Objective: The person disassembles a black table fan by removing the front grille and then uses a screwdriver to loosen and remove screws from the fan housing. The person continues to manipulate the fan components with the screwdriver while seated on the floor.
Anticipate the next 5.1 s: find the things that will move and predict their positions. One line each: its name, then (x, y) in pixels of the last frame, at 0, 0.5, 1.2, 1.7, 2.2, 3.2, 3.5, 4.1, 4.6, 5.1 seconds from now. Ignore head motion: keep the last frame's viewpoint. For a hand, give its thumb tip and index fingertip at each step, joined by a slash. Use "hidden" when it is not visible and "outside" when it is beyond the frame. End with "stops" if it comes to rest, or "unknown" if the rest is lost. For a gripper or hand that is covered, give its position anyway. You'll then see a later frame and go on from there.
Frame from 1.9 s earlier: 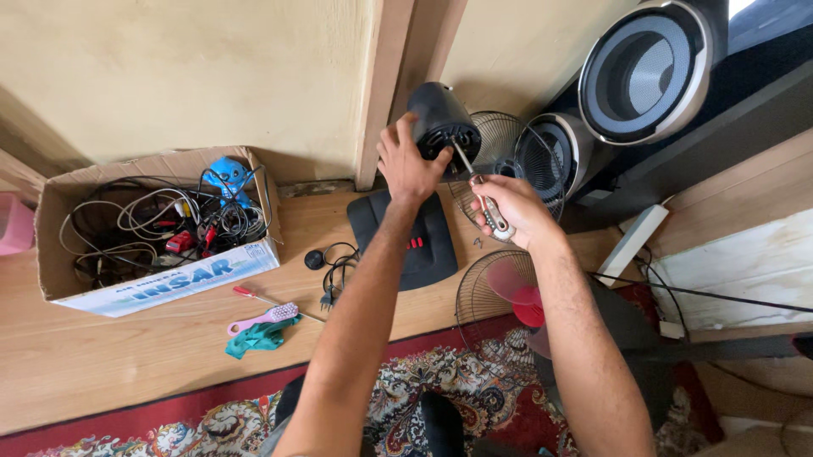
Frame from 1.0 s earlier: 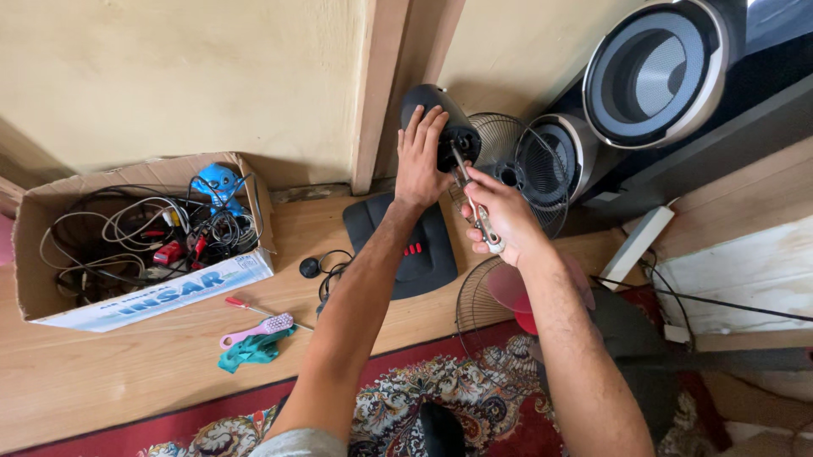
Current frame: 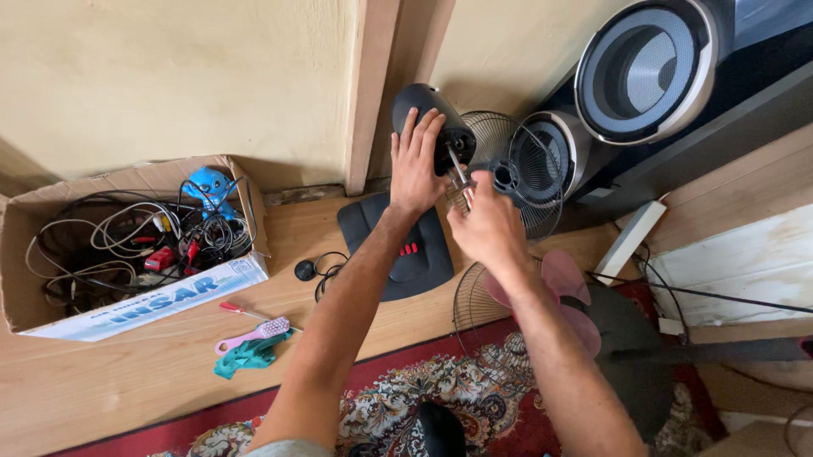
screwdriver with red-and-white striped handle: (464, 182) (476, 190) (487, 191) (486, 189) (485, 189) (481, 198) (483, 198) (482, 197) stops
left hand: (459, 169)/(440, 114) (450, 177)/(461, 141) (449, 176)/(460, 138) (449, 175)/(454, 133) (450, 175)/(455, 140) stops
right hand: (456, 205)/(477, 178) (480, 197)/(486, 182) (488, 205)/(497, 174) (480, 195)/(497, 181) (489, 204)/(498, 181) (476, 210)/(494, 192) (476, 203)/(492, 209) (476, 204)/(492, 207) (478, 205)/(496, 191) (474, 208)/(491, 197)

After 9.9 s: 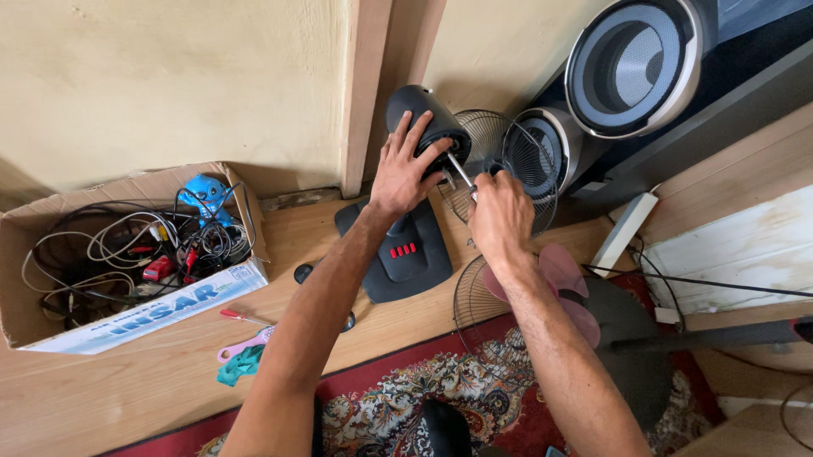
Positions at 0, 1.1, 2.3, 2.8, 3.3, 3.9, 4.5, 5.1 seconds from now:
screwdriver with red-and-white striped handle: (473, 190) (490, 222) (478, 218) (478, 214) (478, 215) (466, 208) (461, 211) (457, 208)
left hand: (441, 178)/(448, 141) (442, 188)/(442, 142) (443, 183)/(444, 188) (445, 180)/(446, 185) (446, 181)/(448, 186) (470, 196)/(450, 213) (496, 245)/(450, 223) (464, 215)/(469, 225)
right hand: (475, 206)/(484, 184) (478, 208)/(470, 193) (469, 194)/(459, 178) (470, 191)/(460, 175) (470, 189)/(460, 173) (461, 182)/(452, 182) (449, 186)/(452, 187) (452, 183)/(447, 191)

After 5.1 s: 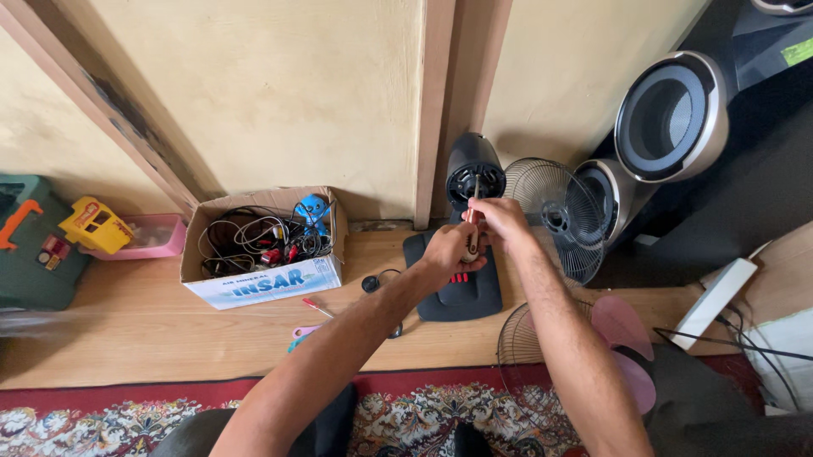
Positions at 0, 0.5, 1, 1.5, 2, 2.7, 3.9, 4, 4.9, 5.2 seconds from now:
left hand: (473, 224)/(481, 235) (475, 229)/(469, 236) (464, 219)/(480, 235) (485, 234)/(465, 230) (468, 218)/(481, 232) (475, 213)/(483, 233) (468, 220)/(476, 233) (467, 219)/(474, 232) (472, 219)/(461, 233) (460, 217)/(460, 232)
right hand: (472, 201)/(469, 209) (465, 199)/(472, 207) (474, 197)/(473, 204) (470, 198)/(473, 206) (472, 198)/(472, 206) (474, 199)/(475, 203) (465, 198)/(474, 209) (467, 197)/(476, 209) (479, 193)/(481, 178) (476, 193)/(480, 179)

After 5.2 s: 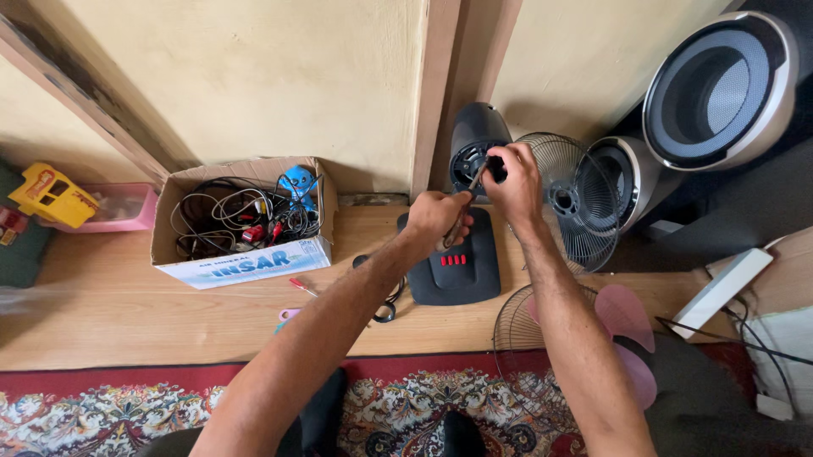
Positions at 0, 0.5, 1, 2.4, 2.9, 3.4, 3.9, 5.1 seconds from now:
screwdriver with red-and-white striped handle: (465, 203) (459, 192) (452, 191) (427, 180) (471, 189) (494, 199) (493, 195) (490, 192)
left hand: (467, 195)/(465, 211) (471, 206)/(455, 209) (455, 191)/(444, 215) (429, 184)/(424, 192) (468, 187)/(470, 191) (489, 178)/(475, 170) (488, 178)/(474, 168) (486, 182)/(476, 150)
right hand: (485, 167)/(491, 151) (485, 168)/(490, 151) (487, 165)/(493, 154) (479, 155)/(484, 147) (464, 213)/(478, 189) (491, 213)/(504, 193) (490, 208)/(502, 191) (493, 200)/(502, 190)

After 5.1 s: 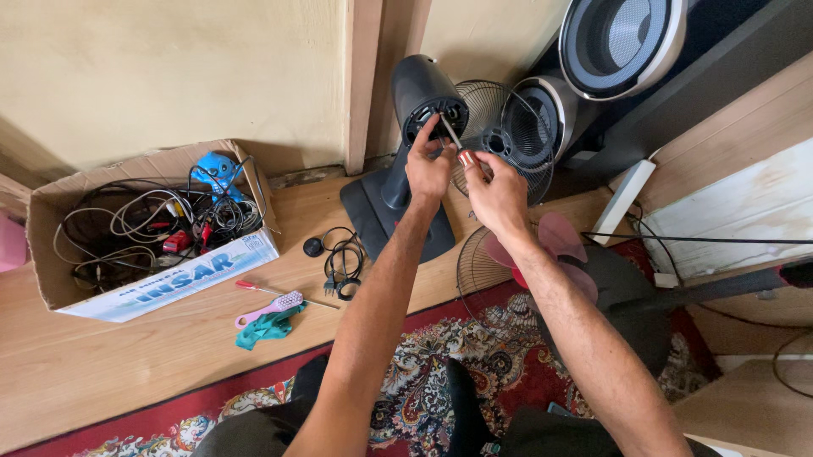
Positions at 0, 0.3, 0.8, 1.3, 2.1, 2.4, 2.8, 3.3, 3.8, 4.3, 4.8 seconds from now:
screwdriver with red-and-white striped handle: (465, 156) (465, 158) (466, 159) (461, 145) (458, 141) (459, 142) (460, 139) (481, 143) (470, 110) stops
right hand: (472, 164)/(475, 152) (466, 165)/(473, 147) (466, 177)/(479, 153) (472, 181)/(472, 154) (471, 183)/(464, 156) (465, 175)/(463, 151) (470, 179)/(464, 157) (476, 155)/(491, 143) (450, 113)/(457, 126) (446, 110)/(455, 122) (449, 112)/(455, 119)

